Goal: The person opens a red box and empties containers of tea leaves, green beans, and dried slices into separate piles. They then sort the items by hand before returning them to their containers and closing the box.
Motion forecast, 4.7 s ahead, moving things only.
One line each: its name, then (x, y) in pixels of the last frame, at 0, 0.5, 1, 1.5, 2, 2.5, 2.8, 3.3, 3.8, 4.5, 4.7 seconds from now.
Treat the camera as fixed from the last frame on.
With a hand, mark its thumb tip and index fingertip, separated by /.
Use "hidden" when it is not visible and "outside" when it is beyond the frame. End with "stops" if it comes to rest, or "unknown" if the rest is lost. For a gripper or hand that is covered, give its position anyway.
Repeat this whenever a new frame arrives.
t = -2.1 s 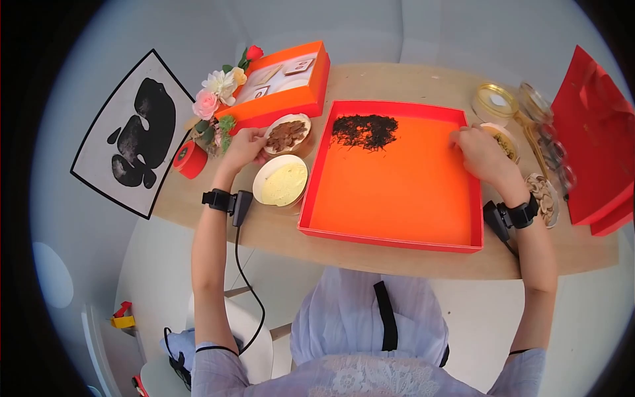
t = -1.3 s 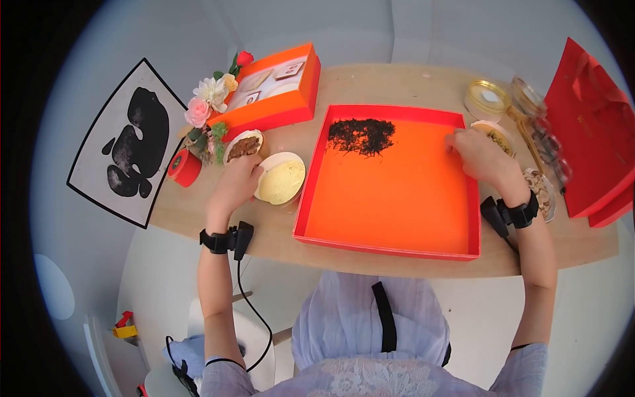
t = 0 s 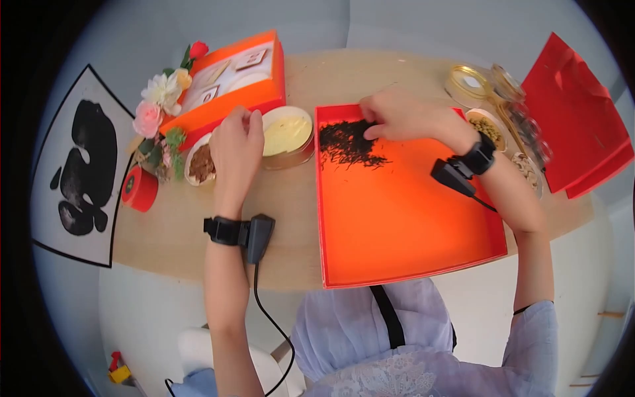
dark tea leaves: (347, 142) (344, 142) (354, 141) (334, 107) (284, 128) (346, 145) stops
left hand: (257, 111)/(247, 125) (251, 123)/(250, 125) (249, 122)/(250, 123) (252, 124)/(252, 125) (250, 126)/(252, 123) (253, 125)/(252, 124) (252, 125)/(253, 124) (254, 125)/(254, 126) stops
right hand: (372, 137)/(377, 123) (356, 148)/(353, 127) (359, 139)/(359, 132) (325, 107)/(327, 107) (282, 131)/(278, 125) (324, 117)/(333, 118) (406, 154)/(418, 158) (403, 115)/(404, 115) (388, 155)/(373, 122) (369, 189)/(389, 130) (356, 167)/(370, 116)

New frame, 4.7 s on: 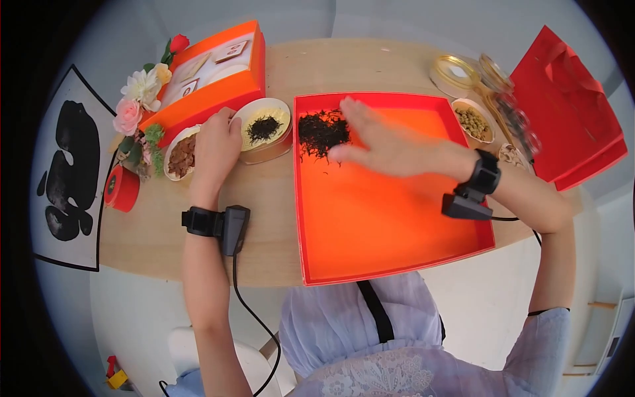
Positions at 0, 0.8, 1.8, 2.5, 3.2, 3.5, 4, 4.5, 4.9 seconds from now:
dark tea leaves: (323, 133) (320, 134) (312, 126) (307, 133) (311, 139) (325, 133) stops
right hand: (334, 158)/(351, 105) (356, 146)/(357, 174) (323, 167)/(315, 156) (308, 144)/(311, 123) (323, 140)/(311, 124) (361, 124)/(360, 110) (361, 126)/(352, 111) (358, 125)/(338, 112) (364, 119)/(348, 107)

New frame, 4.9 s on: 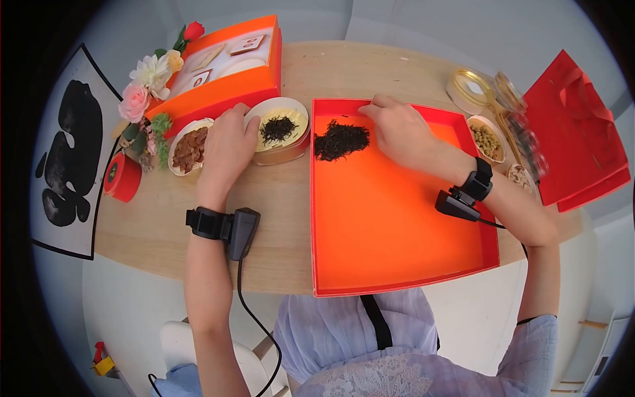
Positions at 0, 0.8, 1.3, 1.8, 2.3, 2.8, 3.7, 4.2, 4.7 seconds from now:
dark tea leaves: (341, 140) (335, 144) (333, 145) (338, 148) (341, 152) (340, 156) (342, 165) (341, 169) (348, 148)
right hand: (382, 129)/(366, 115) (357, 133)/(331, 121) (345, 130)/(321, 121) (358, 133)/(324, 132) (362, 137)/(327, 148) (360, 143)/(325, 154) (355, 149)/(330, 164) (348, 176)/(332, 169) (353, 220)/(330, 160)

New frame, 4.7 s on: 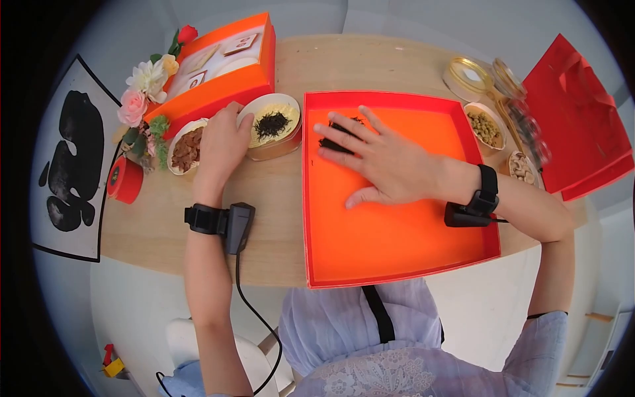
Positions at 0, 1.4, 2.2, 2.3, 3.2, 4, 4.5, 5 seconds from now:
dark tea leaves: (339, 140) (351, 123) (344, 134) (345, 134) (345, 137) (350, 130) (349, 108) (272, 116)
right hand: (347, 212)/(322, 152) (325, 192)/(318, 128) (351, 161)/(368, 100) (353, 143)/(368, 95) (341, 148)/(331, 122) (344, 138)/(338, 130) (341, 119)/(334, 111) (270, 120)/(261, 114)

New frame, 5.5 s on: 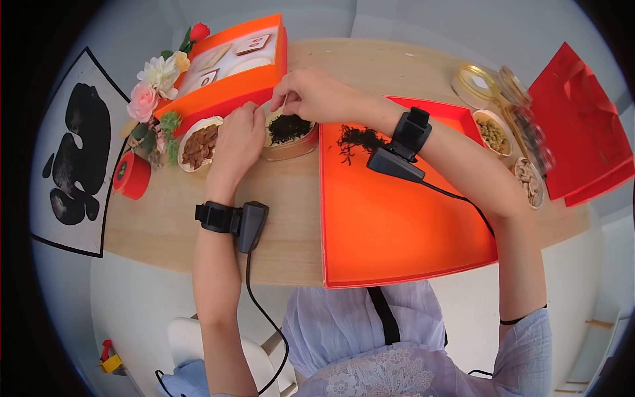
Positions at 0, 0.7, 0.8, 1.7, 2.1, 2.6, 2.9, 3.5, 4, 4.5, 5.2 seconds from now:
dark tea leaves: (358, 141) (358, 141) (357, 143) (356, 144) (355, 146) (356, 150) (360, 158) (369, 162) (370, 146) stops
left hand: (259, 107)/(254, 118) (264, 108)/(257, 115) (264, 107)/(256, 115) (267, 106)/(257, 114) stops
right hand: (286, 107)/(279, 108) (390, 144)/(404, 156) (378, 140)/(391, 153) (374, 139)/(364, 128) (363, 133)/(345, 124) (366, 134)/(340, 132) (375, 153)/(348, 154) (385, 159)/(360, 160) (406, 167)/(378, 166) (419, 161)/(396, 165) (375, 161)/(367, 129)

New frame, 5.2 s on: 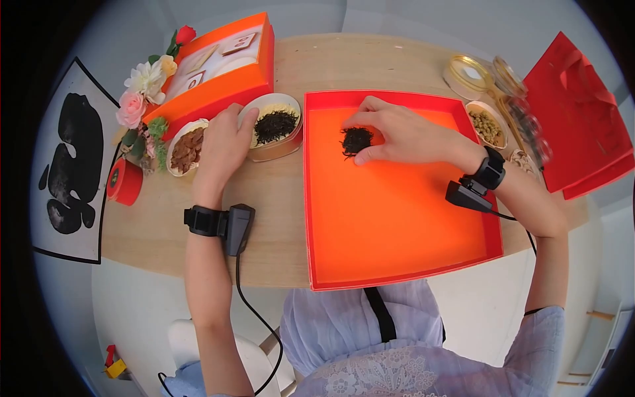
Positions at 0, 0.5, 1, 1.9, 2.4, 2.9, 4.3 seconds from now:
dark tea leaves: (356, 141) (356, 138) (358, 133) (358, 143) (353, 149) (347, 155) (362, 149)
right hand: (362, 158)/(353, 125) (358, 145)/(354, 137) (355, 135)/(352, 130) (287, 105)/(289, 103) (371, 141)/(346, 144) (352, 143)/(323, 146) (403, 147)/(398, 145)

